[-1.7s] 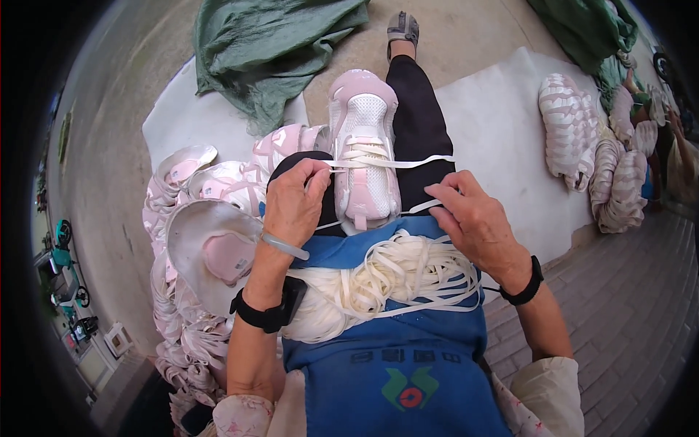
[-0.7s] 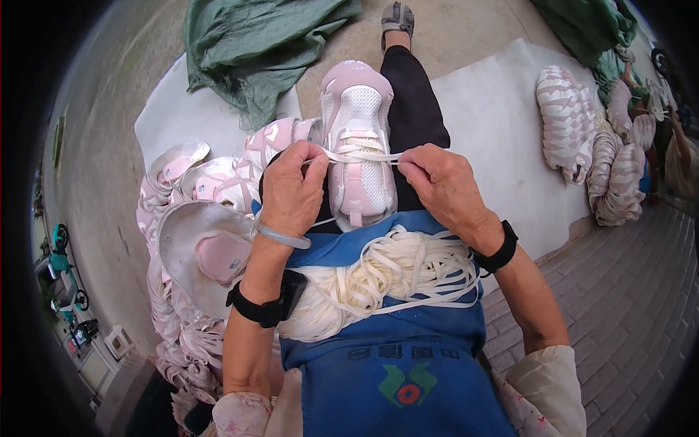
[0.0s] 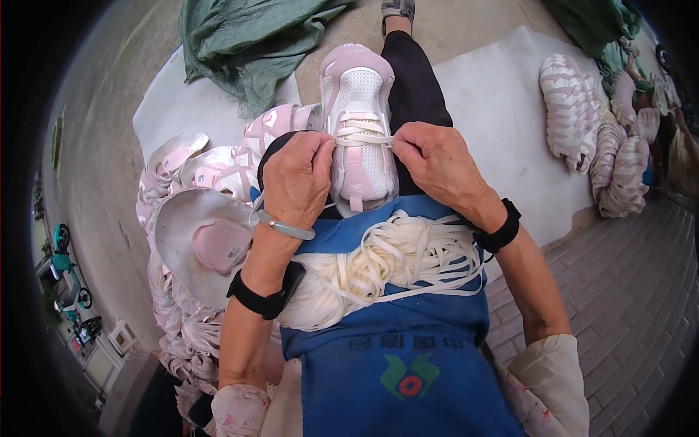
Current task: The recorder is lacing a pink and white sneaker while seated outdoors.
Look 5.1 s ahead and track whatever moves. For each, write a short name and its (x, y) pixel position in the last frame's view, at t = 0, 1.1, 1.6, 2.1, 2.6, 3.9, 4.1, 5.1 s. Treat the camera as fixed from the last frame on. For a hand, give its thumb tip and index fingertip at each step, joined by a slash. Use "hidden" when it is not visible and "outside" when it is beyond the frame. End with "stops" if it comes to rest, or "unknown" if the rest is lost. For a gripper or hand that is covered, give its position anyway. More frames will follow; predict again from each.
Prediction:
left hand: (330, 143)/(324, 138) (322, 154)/(328, 136) (337, 147)/(338, 141) (356, 216)/(357, 211) (369, 253)/(363, 245) (337, 179)/(342, 169) (349, 179)/(355, 170) (350, 169)/(347, 167)
right hand: (400, 144)/(407, 150) (393, 160)/(397, 143) (395, 160)/(394, 142) (389, 160)/(393, 155) (376, 281)/(370, 274) (375, 187)/(379, 175) (369, 209)/(373, 202) (386, 204)/(386, 192)

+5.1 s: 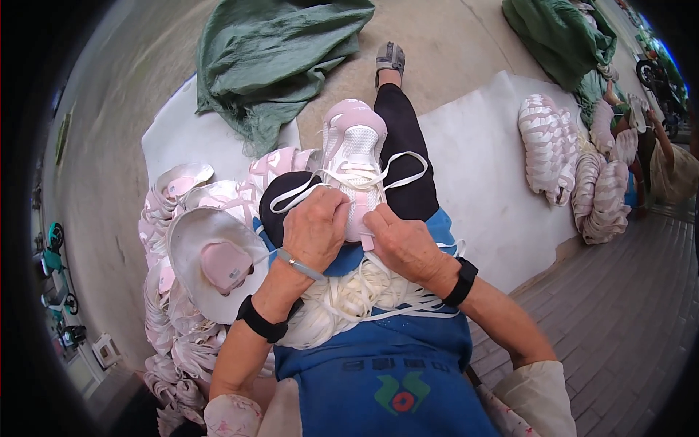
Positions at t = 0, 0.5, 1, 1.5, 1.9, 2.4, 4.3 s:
left hand: (345, 206)/(342, 204) (349, 205)/(346, 202) (351, 200)/(351, 195) (350, 236)/(351, 240) (349, 226)/(357, 218) (350, 199)/(362, 196) (348, 207)/(360, 199)
right hand: (374, 238)/(374, 226) (369, 242)/(369, 230) (370, 239)/(371, 227) (378, 237)/(381, 229) (422, 172)/(420, 171) (377, 206)/(373, 195) (386, 223)/(385, 205)

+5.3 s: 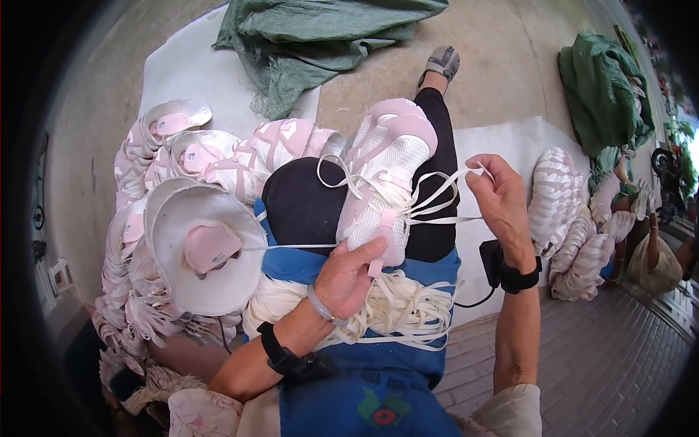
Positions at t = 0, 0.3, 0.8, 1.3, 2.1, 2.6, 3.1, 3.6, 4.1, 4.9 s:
white shoelace: (387, 194) (389, 194) (391, 196) (391, 193) (389, 187) (385, 189) (381, 189) (388, 198) (402, 211) (408, 210)
left hand: (379, 241)/(384, 220) (380, 239)/(386, 220) (376, 236)/(384, 220) (378, 240)/(384, 221) (382, 238)/(388, 218) (386, 237)/(395, 217) (391, 244)/(398, 217) (364, 269)/(352, 250) (241, 250)/(264, 289) (155, 180)/(157, 216)
right hand: (479, 174)/(474, 164) (481, 221)/(467, 225) (410, 232)/(410, 224) (408, 227)/(412, 227) (401, 225)/(394, 214) (401, 224)/(396, 209) (388, 235)/(388, 229) (290, 298)/(291, 288) (422, 229)/(418, 218) (437, 242)/(438, 236)

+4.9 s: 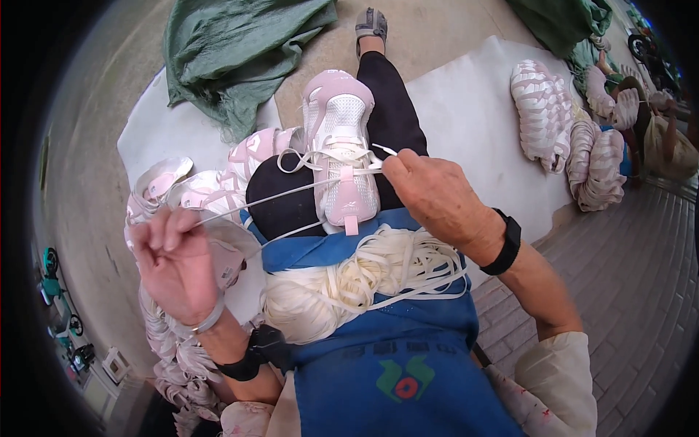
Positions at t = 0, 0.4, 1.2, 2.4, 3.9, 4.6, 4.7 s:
white shoelace: (344, 162) (343, 166) (337, 160) (327, 159) (338, 163) stops
left hand: (138, 227)/(147, 252) (82, 269)/(88, 264) (314, 187)/(306, 190) (327, 203)/(312, 202) (318, 174)/(323, 163) (311, 180)/(301, 190) (310, 179)/(297, 188)
right hand: (403, 184)/(400, 177) (465, 162)/(463, 157) (360, 181)/(361, 174) (338, 183)/(344, 176) (373, 207)/(368, 201) (381, 176)/(375, 160) (387, 174)/(382, 167)

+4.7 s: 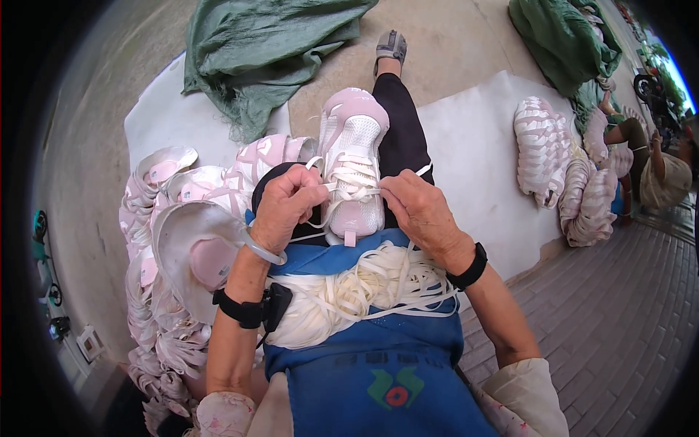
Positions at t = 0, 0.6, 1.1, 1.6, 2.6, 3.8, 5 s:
left hand: (323, 190)/(310, 198) (336, 198)/(331, 189) (311, 211)/(306, 209) (316, 185)/(310, 175) (324, 182)/(324, 187) (325, 179)/(328, 182) (333, 182)/(329, 189)
right hand: (394, 195)/(391, 188) (488, 208)/(487, 205) (389, 213)/(389, 204) (388, 204)/(389, 192) (370, 197)/(369, 185) (375, 209)/(379, 190) (415, 223)/(420, 221)

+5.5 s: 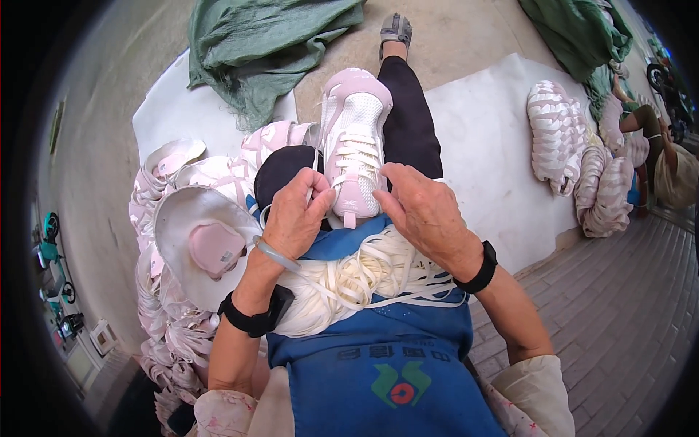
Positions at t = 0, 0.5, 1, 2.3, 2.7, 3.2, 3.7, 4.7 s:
white shoelace: (356, 161) (355, 150) (354, 150) (350, 147) (355, 155) stops
left hand: (330, 192)/(320, 189) (332, 181)/(319, 175) (339, 176)/(323, 172) (342, 186)/(333, 179) (339, 187)/(327, 180) (339, 187)/(329, 180) (345, 183)/(333, 172) (351, 171)/(343, 174)
right hand: (381, 198)/(388, 175) (390, 168)/(384, 157) (382, 180)/(383, 175) (353, 165)/(361, 158) (364, 186)/(368, 182) (359, 191)/(365, 188) (374, 182)/(370, 174) (380, 173)/(378, 153)

